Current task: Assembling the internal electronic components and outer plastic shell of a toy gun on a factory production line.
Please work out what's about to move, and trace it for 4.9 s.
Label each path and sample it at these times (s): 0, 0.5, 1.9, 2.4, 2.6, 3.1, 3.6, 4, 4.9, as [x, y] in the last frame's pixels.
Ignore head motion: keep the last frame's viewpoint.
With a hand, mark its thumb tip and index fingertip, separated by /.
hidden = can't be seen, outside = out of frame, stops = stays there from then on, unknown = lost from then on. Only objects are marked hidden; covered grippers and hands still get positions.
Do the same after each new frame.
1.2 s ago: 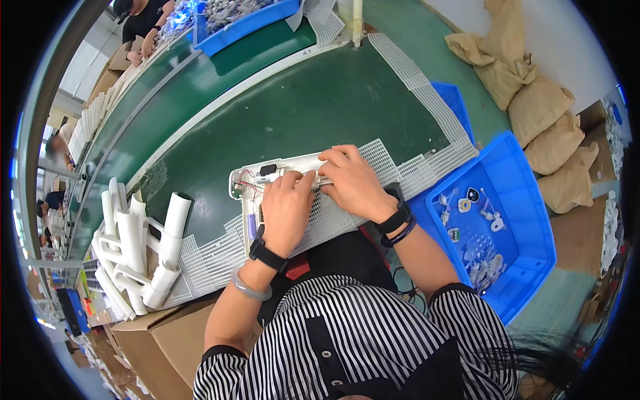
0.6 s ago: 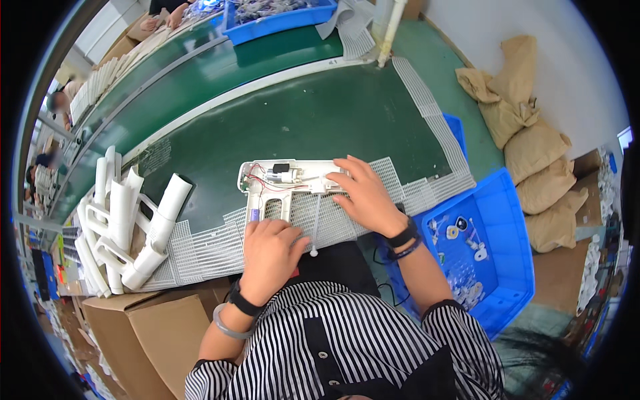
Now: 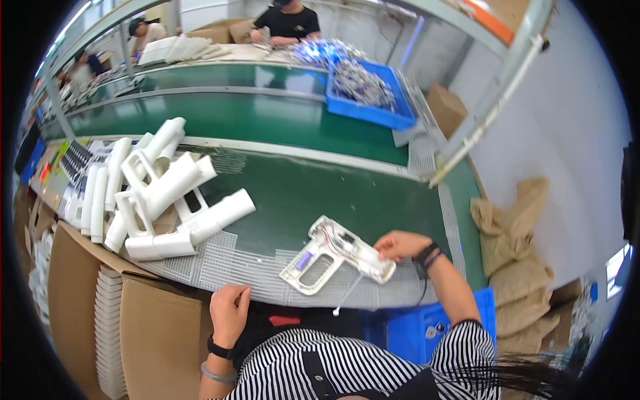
white toy gun shell with fitted electronics: [335, 250] [303, 146] [267, 78] stops
white toy gun half shell: [213, 218] [213, 218] [213, 218] [204, 221] [211, 221] [316, 229] [317, 257] [306, 238] [336, 256]
wired motor and circuit board assembly: [427, 330] [427, 330] [427, 330] [427, 330] [427, 330] [427, 330] [427, 330] [427, 330] [447, 329]
left hand: [250, 290]/[248, 289] [216, 264]/[208, 251] [231, 280]/[233, 272] [212, 267]/[207, 254] [211, 267]/[200, 250] [265, 285]/[235, 243] [291, 270]/[281, 236] [283, 254]/[283, 233] [306, 275]/[305, 256]
right hand: [379, 259]/[376, 260] [345, 166]/[342, 172] [247, 144]/[247, 148] [244, 229]/[230, 199] [244, 230]/[238, 202] [355, 238]/[356, 233] [468, 301]/[453, 300] outside [454, 328]/[454, 331]

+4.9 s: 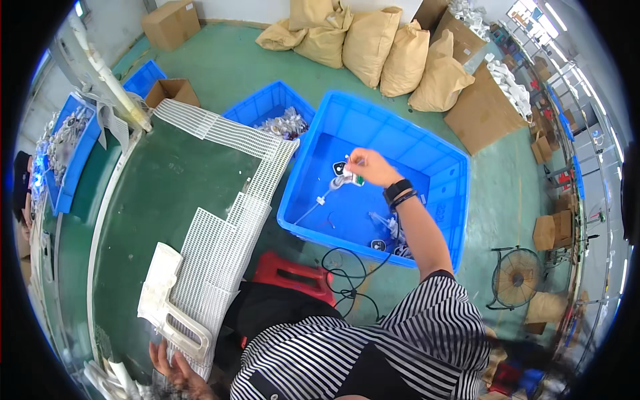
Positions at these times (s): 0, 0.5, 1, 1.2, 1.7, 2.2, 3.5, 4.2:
white toy gun half shell: [163, 300] [163, 300] [163, 300] [163, 300] [163, 300] [163, 300] [176, 305] [169, 301]
wired motor and circuit board assembly: [342, 180] [228, 204] [159, 317] [146, 305] [172, 305] [177, 321] [157, 292] [150, 294]
left hand: [176, 351]/[162, 341] [145, 346]/[122, 322] [136, 308]/[138, 297] [128, 310]/[130, 299] [151, 313]/[148, 309] [162, 328]/[145, 314] [146, 320]/[154, 314] [149, 315]/[159, 314]
right hand: [347, 169]/[352, 170] [173, 166]/[167, 153] [106, 286]/[103, 275] [153, 296]/[147, 290] [188, 307]/[178, 292] [206, 321]/[173, 278] [165, 295]/[155, 291] [159, 294]/[148, 285]

